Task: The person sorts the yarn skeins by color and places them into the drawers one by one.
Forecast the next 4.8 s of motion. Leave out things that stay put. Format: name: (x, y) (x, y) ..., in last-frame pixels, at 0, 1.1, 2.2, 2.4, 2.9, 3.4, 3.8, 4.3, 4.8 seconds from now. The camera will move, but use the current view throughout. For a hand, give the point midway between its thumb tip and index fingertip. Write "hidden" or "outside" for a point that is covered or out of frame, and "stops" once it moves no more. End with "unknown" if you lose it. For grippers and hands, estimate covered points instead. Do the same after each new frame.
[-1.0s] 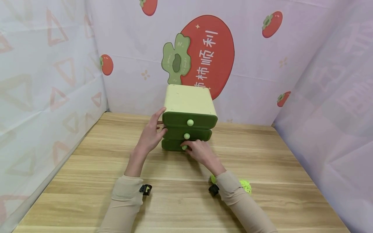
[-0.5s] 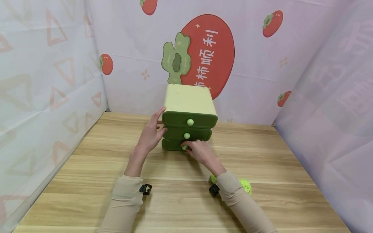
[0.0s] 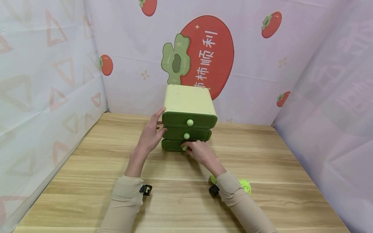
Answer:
dark green drawer with round knob: (178, 146) (178, 147) (180, 152) (181, 153) (182, 156) (183, 158) stops
right hand: (183, 149) (184, 150) (184, 161) (184, 163) (184, 168) (183, 171) (184, 171) (184, 172) (188, 169)

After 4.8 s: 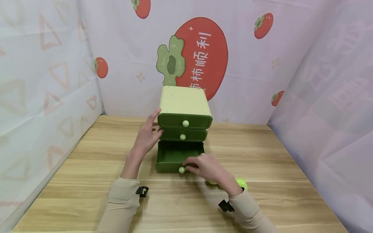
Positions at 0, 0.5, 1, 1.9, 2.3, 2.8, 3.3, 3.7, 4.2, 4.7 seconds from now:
pair of lime green yarn skeins: (214, 183) (214, 183) (214, 183) (214, 183) (214, 183) (214, 183) (214, 183) (221, 179) stops
right hand: (184, 169) (192, 163) (199, 161) (210, 166) (211, 170) (216, 175) (214, 178) stops

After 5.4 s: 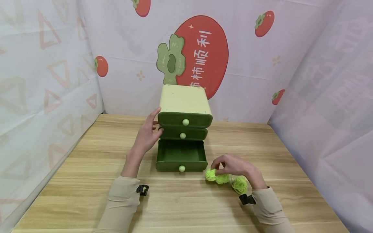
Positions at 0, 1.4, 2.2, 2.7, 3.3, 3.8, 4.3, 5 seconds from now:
pair of lime green yarn skeins: (217, 177) (205, 163) (187, 154) (178, 154) (169, 155) (165, 156) (165, 156) (170, 158)
right hand: (214, 174) (204, 161) (186, 152) (177, 152) (168, 154) (167, 155) (165, 159) (175, 157)

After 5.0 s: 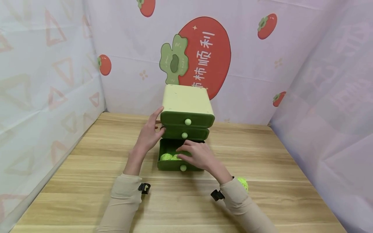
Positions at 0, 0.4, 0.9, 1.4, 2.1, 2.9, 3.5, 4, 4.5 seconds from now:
right hand: (177, 156) (189, 157) (205, 159) (219, 164) (232, 173) (237, 185) (238, 187) (239, 186) (235, 183)

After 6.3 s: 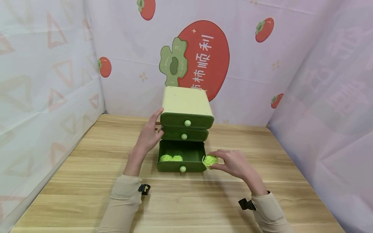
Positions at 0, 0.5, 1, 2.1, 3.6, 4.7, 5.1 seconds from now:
loose lime green yarn ball: (210, 161) (202, 155) (196, 153) (194, 150) (192, 155) stops
right hand: (209, 163) (201, 157) (195, 153) (193, 151) (191, 153) (182, 169) (180, 172)

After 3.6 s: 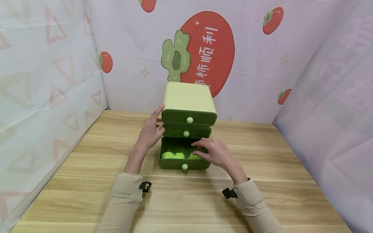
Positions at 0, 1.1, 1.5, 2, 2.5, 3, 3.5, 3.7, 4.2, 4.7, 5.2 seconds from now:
dark green drawer with round knob: (185, 159) (185, 159) (183, 159) (183, 159) (183, 158) (181, 155) (177, 148) (177, 147) (177, 144) stops
right hand: (193, 152) (183, 168) (182, 170) (182, 170) (183, 169) (184, 165) (182, 156) (182, 154) (182, 149) stops

